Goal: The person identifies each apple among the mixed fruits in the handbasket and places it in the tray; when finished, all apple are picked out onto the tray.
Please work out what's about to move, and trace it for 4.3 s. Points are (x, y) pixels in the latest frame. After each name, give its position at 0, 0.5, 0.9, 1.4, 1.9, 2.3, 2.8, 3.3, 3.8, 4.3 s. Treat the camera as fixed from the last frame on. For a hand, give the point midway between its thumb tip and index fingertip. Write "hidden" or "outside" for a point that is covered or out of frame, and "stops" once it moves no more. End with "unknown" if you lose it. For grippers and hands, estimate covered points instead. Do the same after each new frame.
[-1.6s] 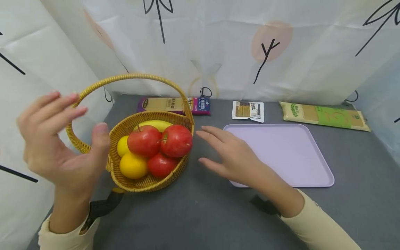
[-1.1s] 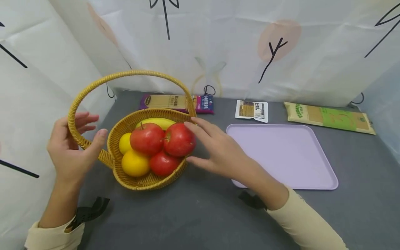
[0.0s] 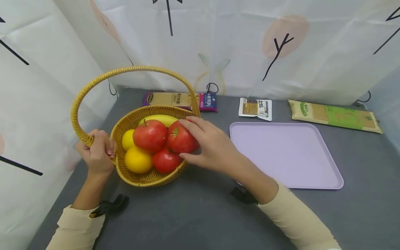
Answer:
yellow wicker basket: (154, 146) (156, 136) (155, 132) stops
red apple: (183, 138) (224, 133) (251, 129) (249, 131) (253, 131) (248, 129) stops
red apple: (151, 136) (151, 136) (151, 136) (151, 136) (151, 136) (151, 136) (151, 136) (151, 136) (151, 136) (147, 121)
left hand: (99, 139) (103, 129) (105, 124) stops
right hand: (178, 140) (220, 133) (251, 128) (251, 131) (257, 134) (257, 134) (248, 129) (203, 127) (154, 125) (142, 118)

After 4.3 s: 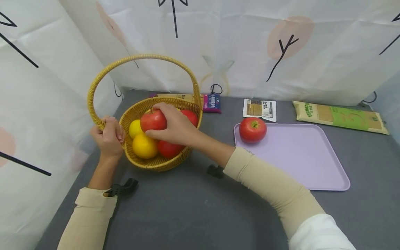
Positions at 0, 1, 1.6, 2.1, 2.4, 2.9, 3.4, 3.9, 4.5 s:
red apple: (156, 123) (176, 111) (188, 115) (213, 113) (227, 112) (253, 114) (277, 116) (282, 125) (281, 129)
right hand: (148, 120) (170, 107) (182, 113) (209, 111) (223, 111) (251, 110) (275, 112) (280, 120) (278, 125)

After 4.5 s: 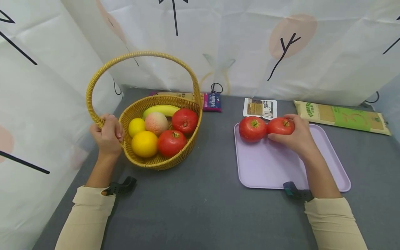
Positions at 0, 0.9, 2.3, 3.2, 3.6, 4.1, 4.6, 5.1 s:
red apple: (184, 121) (184, 121) (179, 121) (173, 116) (172, 115) (177, 115) (183, 116) (194, 120)
right hand: (278, 125) (242, 113) (169, 118) (168, 115) (168, 113) (173, 113) (179, 115) (189, 119)

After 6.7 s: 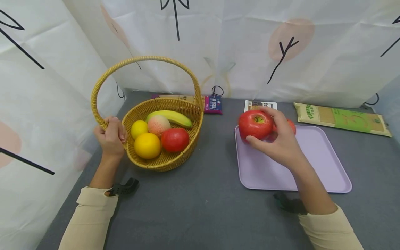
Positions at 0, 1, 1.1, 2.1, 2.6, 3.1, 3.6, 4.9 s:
red apple: (256, 126) (304, 124) (310, 123) (314, 135) (311, 132) stops
right hand: (254, 124) (303, 119) (310, 119) (317, 131) (316, 130) (278, 123) (181, 128) (164, 140)

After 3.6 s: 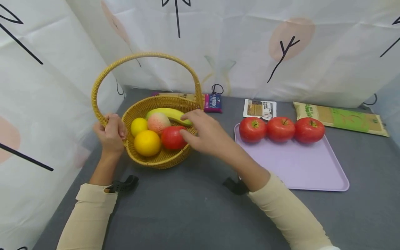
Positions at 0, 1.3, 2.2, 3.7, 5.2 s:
red apple: (175, 138) (174, 139) (170, 134) (196, 142) (245, 152)
right hand: (181, 125) (164, 138) (162, 129) (190, 141) (240, 152)

